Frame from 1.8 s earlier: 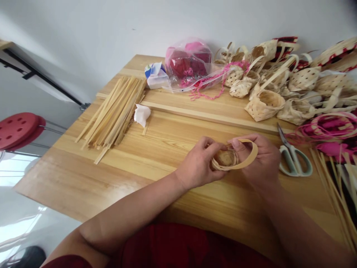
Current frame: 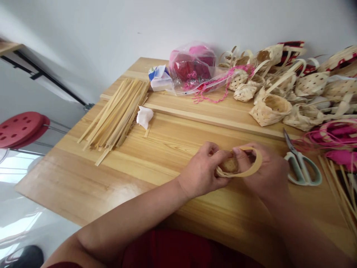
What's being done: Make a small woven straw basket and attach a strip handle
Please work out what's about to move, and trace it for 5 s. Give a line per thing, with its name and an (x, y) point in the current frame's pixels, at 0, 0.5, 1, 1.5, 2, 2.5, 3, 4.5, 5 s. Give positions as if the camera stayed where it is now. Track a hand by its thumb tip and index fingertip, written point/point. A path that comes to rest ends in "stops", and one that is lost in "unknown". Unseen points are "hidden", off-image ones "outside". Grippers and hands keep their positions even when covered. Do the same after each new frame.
left hand: (230, 176)/(233, 154) (231, 177)/(233, 153) (233, 178)/(233, 152) (232, 177)/(233, 153) (232, 178)/(232, 153) (232, 178)/(232, 151) (233, 176)/(228, 149) (232, 176)/(230, 151) (232, 176)/(227, 148)

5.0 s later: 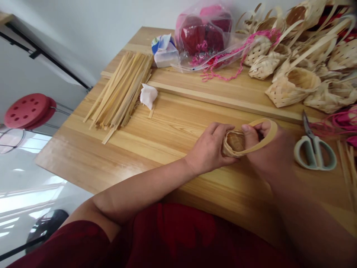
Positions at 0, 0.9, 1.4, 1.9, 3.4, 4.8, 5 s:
small woven straw basket with strip handle: (236, 143) (237, 142) (236, 141) (236, 141) (236, 141) (242, 133) (243, 134)
left hand: (238, 158)/(237, 129) (237, 155)/(238, 130) (237, 154)/(239, 131) (236, 155)/(238, 132) (237, 154)/(236, 132) (237, 146)/(244, 131) (238, 147)/(249, 133)
right hand: (243, 126)/(248, 133) (244, 126)/(247, 132) (244, 125)/(247, 131) (242, 128)/(245, 132) (241, 128)/(244, 132) (262, 145)/(269, 129) (260, 145)/(256, 133)

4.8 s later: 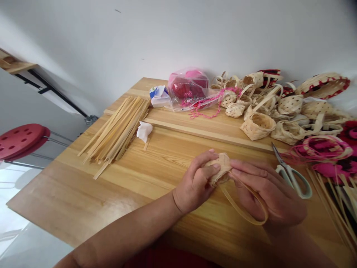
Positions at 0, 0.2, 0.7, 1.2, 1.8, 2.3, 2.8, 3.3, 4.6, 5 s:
left hand: (221, 179)/(222, 169) (222, 180)/(225, 170) (230, 194)/(222, 164) (226, 194)/(220, 165) (226, 195)/(221, 165) (226, 195)/(221, 163) (226, 195)/(222, 164) (226, 194)/(222, 164) (229, 197)/(221, 165) (229, 198)/(221, 165)
right hand: (240, 179)/(234, 171) (238, 179)/(229, 172) (229, 163)/(228, 164) (226, 161)/(226, 166) (227, 161)/(226, 164) (222, 161)/(227, 166) (222, 163)/(224, 166) (224, 163)/(228, 167) stops

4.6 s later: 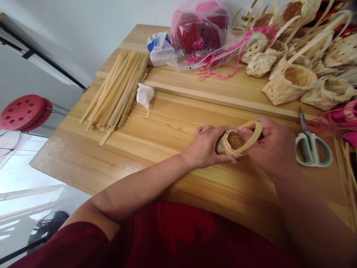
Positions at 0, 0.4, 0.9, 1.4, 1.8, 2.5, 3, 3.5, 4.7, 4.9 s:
small woven straw basket with strip handle: (232, 143) (231, 143) (233, 144) (233, 143) (233, 144) (231, 141) (231, 142) (239, 149) (229, 151) (224, 154)
left hand: (238, 163)/(233, 132) (238, 164)/(233, 132) (239, 165)/(235, 129) (239, 166)/(236, 129) (239, 167)/(236, 128) (238, 160)/(234, 127) (239, 161)/(234, 129) (236, 164)/(241, 129) (229, 147)/(223, 132) (225, 149)/(222, 133)
right hand: (239, 130)/(243, 133) (239, 129)/(242, 133) (240, 129)/(242, 134) (237, 129)/(244, 137) (236, 129)/(241, 136) (241, 150)/(240, 151) (238, 149)/(242, 156) (250, 155)/(253, 124) (243, 156)/(237, 145) (245, 158)/(235, 148)

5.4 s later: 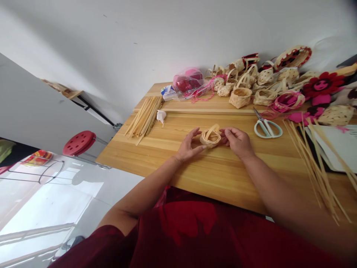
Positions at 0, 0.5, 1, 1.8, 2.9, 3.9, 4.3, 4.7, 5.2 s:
small woven straw basket with strip handle: (211, 137) (205, 138) (207, 143) (210, 143) (211, 141) (212, 142) (211, 143) (209, 141) (212, 144)
left hand: (206, 148)/(199, 129) (211, 149)/(203, 131) (209, 151)/(205, 136) (209, 154)/(204, 139) (208, 148)/(209, 144) (209, 151)/(208, 145) (210, 151)/(207, 147) (210, 154)/(202, 135) (208, 150)/(209, 144)
right hand: (223, 128)/(219, 132) (211, 140)/(212, 135) (206, 151)/(210, 138) (213, 150)/(220, 143) (210, 149)/(211, 149) (210, 151)/(212, 149) (211, 150)/(213, 152) (215, 147)/(217, 138) (212, 152)/(210, 146)

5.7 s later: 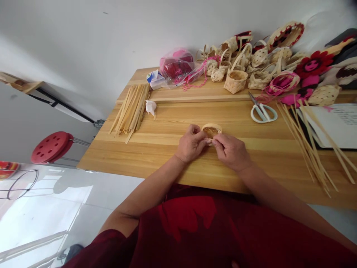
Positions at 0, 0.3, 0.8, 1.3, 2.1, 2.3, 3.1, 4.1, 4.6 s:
left hand: (211, 140)/(206, 139) (208, 140)/(200, 131) (211, 146)/(198, 123) (191, 126)/(191, 119) (200, 127)/(207, 124) (209, 136)/(210, 124) (213, 145)/(209, 129) stops
right hand: (214, 141)/(213, 144) (217, 140)/(217, 137) (225, 131)/(225, 125) (229, 126)/(224, 130) (212, 124)/(215, 119) (208, 124)/(209, 121) (197, 129)/(201, 130) (199, 131)/(202, 132) (199, 131)/(200, 132)

